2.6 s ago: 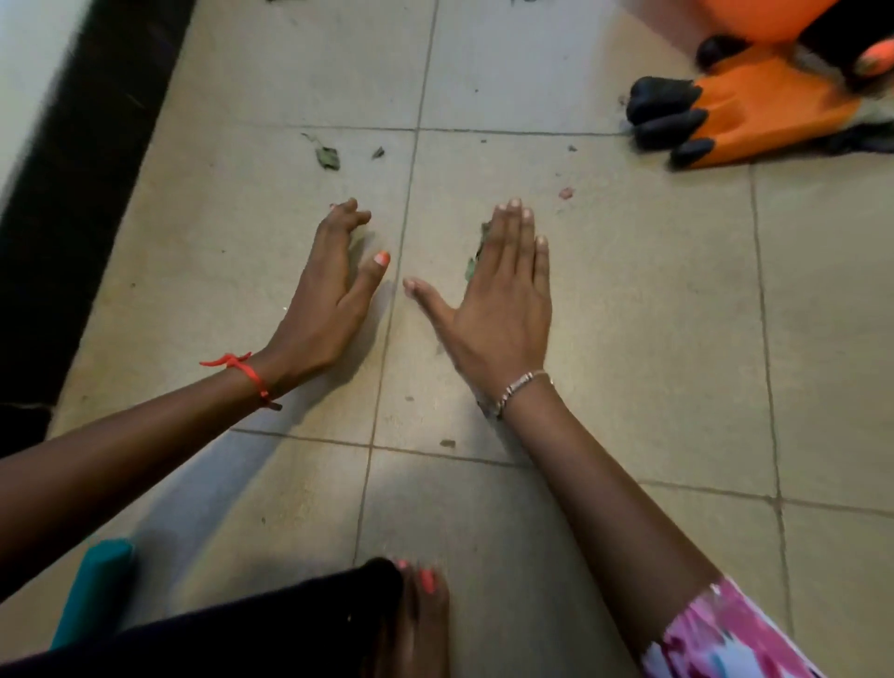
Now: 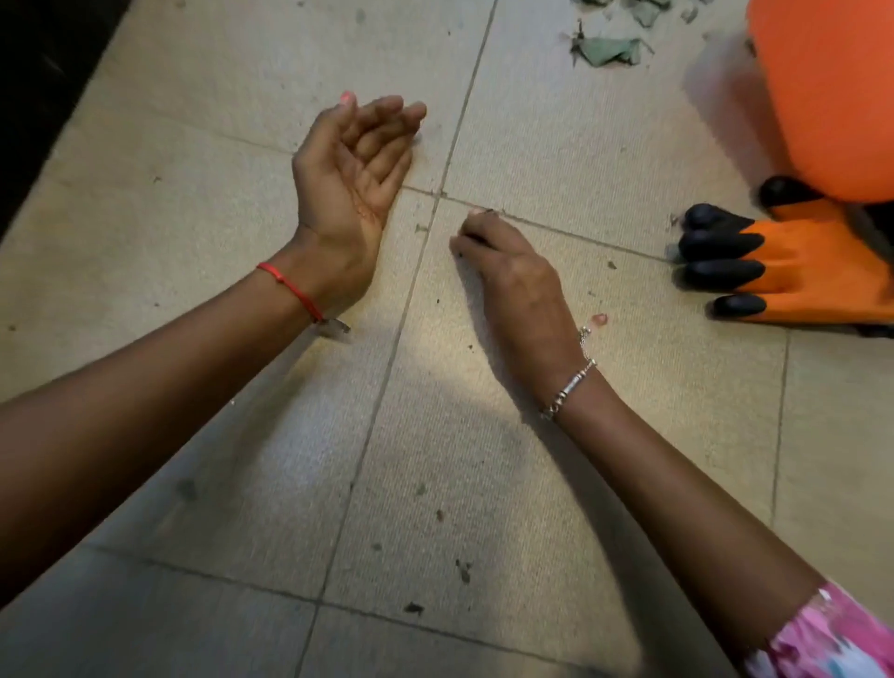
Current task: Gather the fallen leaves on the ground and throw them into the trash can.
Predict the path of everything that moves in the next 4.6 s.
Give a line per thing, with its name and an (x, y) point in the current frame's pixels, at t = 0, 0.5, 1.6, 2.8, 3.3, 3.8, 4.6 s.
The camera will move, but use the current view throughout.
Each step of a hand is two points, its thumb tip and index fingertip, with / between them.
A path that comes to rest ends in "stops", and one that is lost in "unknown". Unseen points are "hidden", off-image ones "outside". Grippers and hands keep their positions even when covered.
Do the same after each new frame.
bunch of dry green leaves: hidden (343, 295) (194, 346) (390, 134) (409, 37) outside outside
left hand: (354, 108)/(406, 114) (324, 212)/(392, 204) (186, 274)/(176, 309) (400, 69)/(400, 84) outside outside outside
right hand: (481, 262)/(456, 240) (343, 285)/(339, 252) (335, 282)/(312, 229) (549, 37)/(600, 21) (500, 11)/outside (510, 14)/outside outside

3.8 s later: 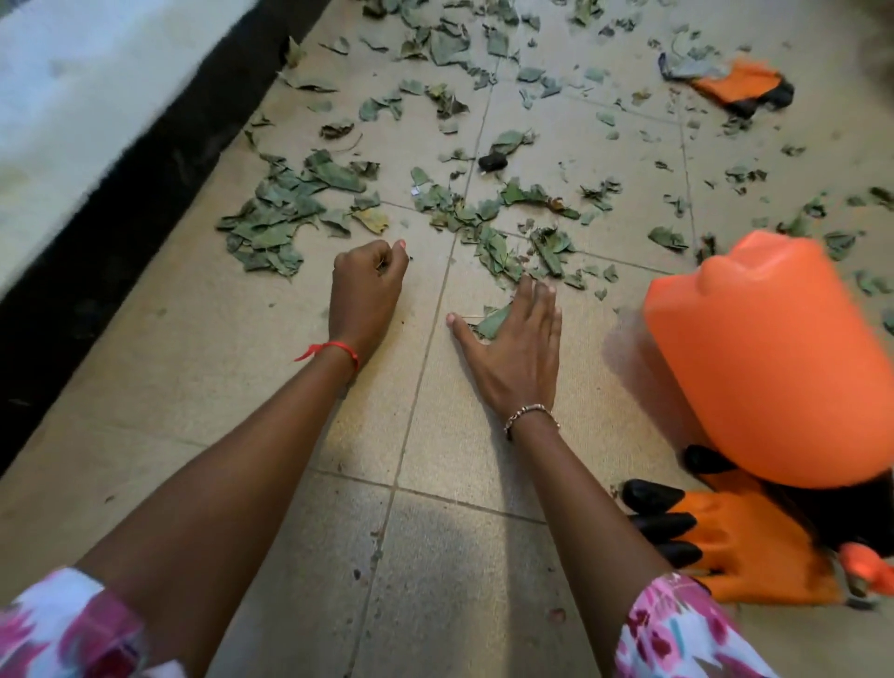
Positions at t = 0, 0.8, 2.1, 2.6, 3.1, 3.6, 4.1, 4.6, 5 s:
bunch of dry green leaves: (383, 261) (372, 263) (376, 263) (373, 260) (410, 343) (390, 345) (383, 346) (312, 372) (242, 377)
left hand: (396, 238)/(389, 285) (394, 239)/(382, 283) (397, 234)/(382, 282) (397, 233)/(387, 278) (381, 322)/(416, 324) (384, 331)/(426, 320) (355, 313)/(410, 326) (248, 277)/(280, 330) (214, 308)/(230, 365)
right hand: (454, 310)/(532, 269) (512, 220)/(529, 223) (444, 316)/(470, 256) (434, 316)/(458, 303) (413, 297)/(405, 322) (382, 354)/(375, 306) (370, 340)/(402, 301) (467, 308)/(517, 292) (378, 397)/(430, 326)

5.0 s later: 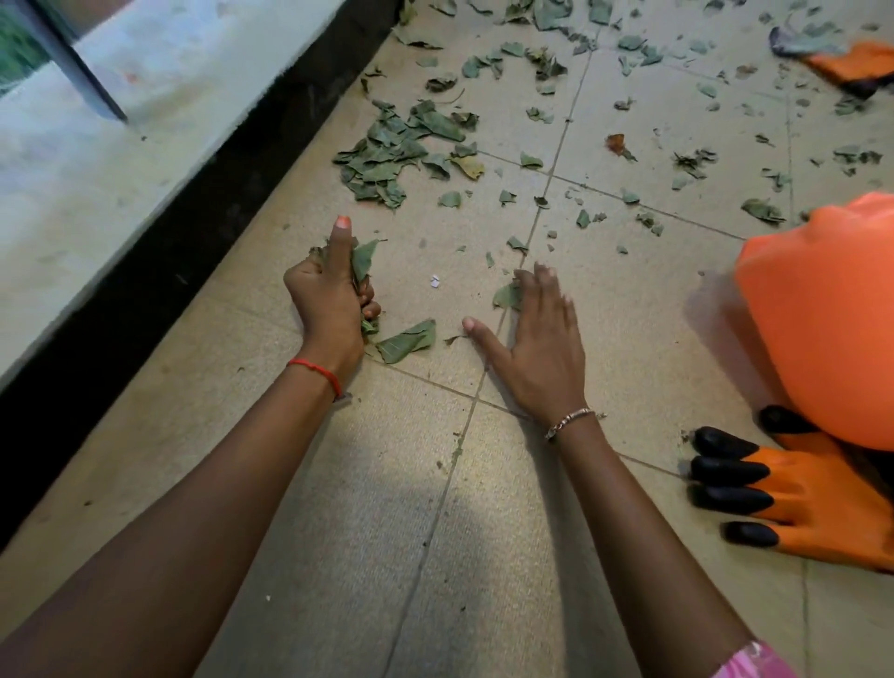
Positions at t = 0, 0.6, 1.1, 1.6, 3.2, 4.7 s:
bunch of dry green leaves: (359, 280) (330, 235) (333, 242) (335, 259) hidden (339, 340)
left hand: (344, 215)/(352, 267) (332, 196)/(328, 239) (332, 199)/(331, 239) (331, 215)/(332, 252) (345, 296)/(373, 271) (316, 287)/(318, 314)
right hand: (470, 317)/(520, 264) (442, 232)/(444, 198) (387, 341)/(377, 322) (420, 331)/(396, 321) (326, 277)/(349, 221) (417, 348)/(418, 335)

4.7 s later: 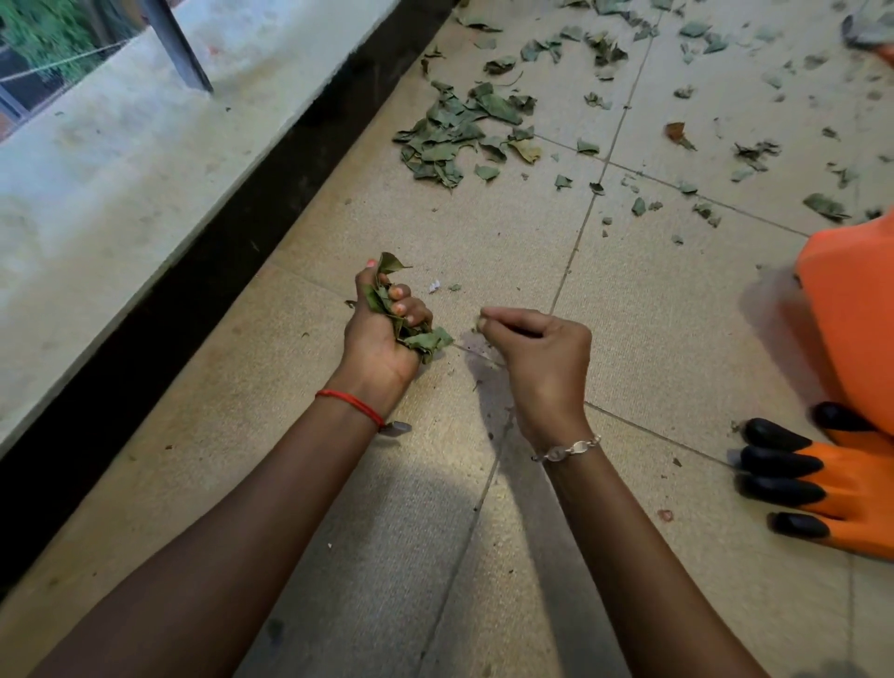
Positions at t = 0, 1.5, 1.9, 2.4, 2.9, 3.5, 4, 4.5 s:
bunch of dry green leaves: (400, 310) outside (542, 133) (516, 152) (459, 138) (399, 140) (397, 159) (396, 160)
left hand: (380, 258)/(384, 283) outside (550, 99)/(552, 90) (520, 120)/(523, 123) (472, 99)/(470, 105) (397, 107)/(393, 116) (394, 120)/(382, 132) (394, 120)/(382, 132)
right hand: (478, 321)/(479, 308) outside (662, 157)/(696, 164) (591, 161)/(655, 147) (609, 110)/(659, 108) (445, 65)/(448, 60) (431, 109)/(425, 104) (416, 89)/(412, 83)

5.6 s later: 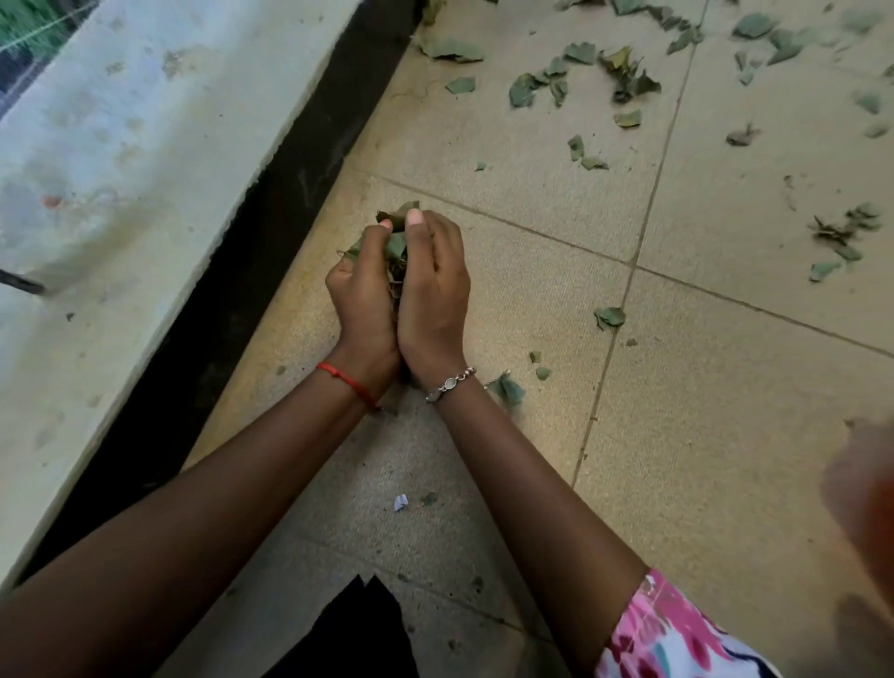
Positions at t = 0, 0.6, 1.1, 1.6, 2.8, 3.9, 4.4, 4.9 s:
bunch of dry green leaves: (394, 252) (606, 61) hidden hidden hidden outside outside outside
left hand: (393, 232)/(410, 246) (557, 29)/(596, 20) unknown
right hand: (415, 218)/(394, 217) (617, 5)/outside unknown

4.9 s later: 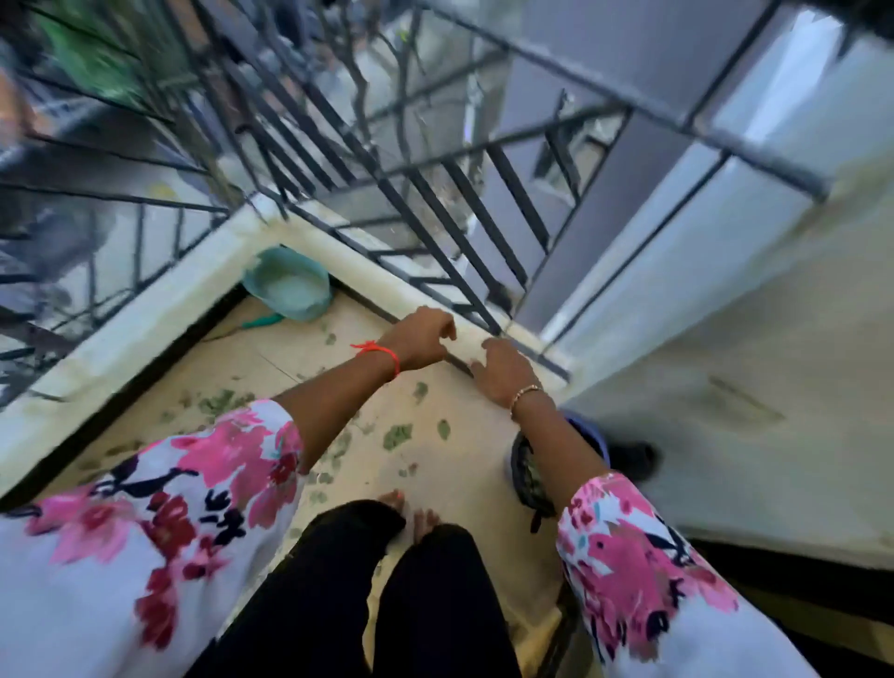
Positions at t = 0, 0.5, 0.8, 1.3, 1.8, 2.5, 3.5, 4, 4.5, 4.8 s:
left hand: (436, 345)/(447, 335) outside/(8, 385) outside outside outside outside unknown
right hand: (471, 357)/(484, 343) (48, 365)/(79, 334) outside outside outside outside unknown

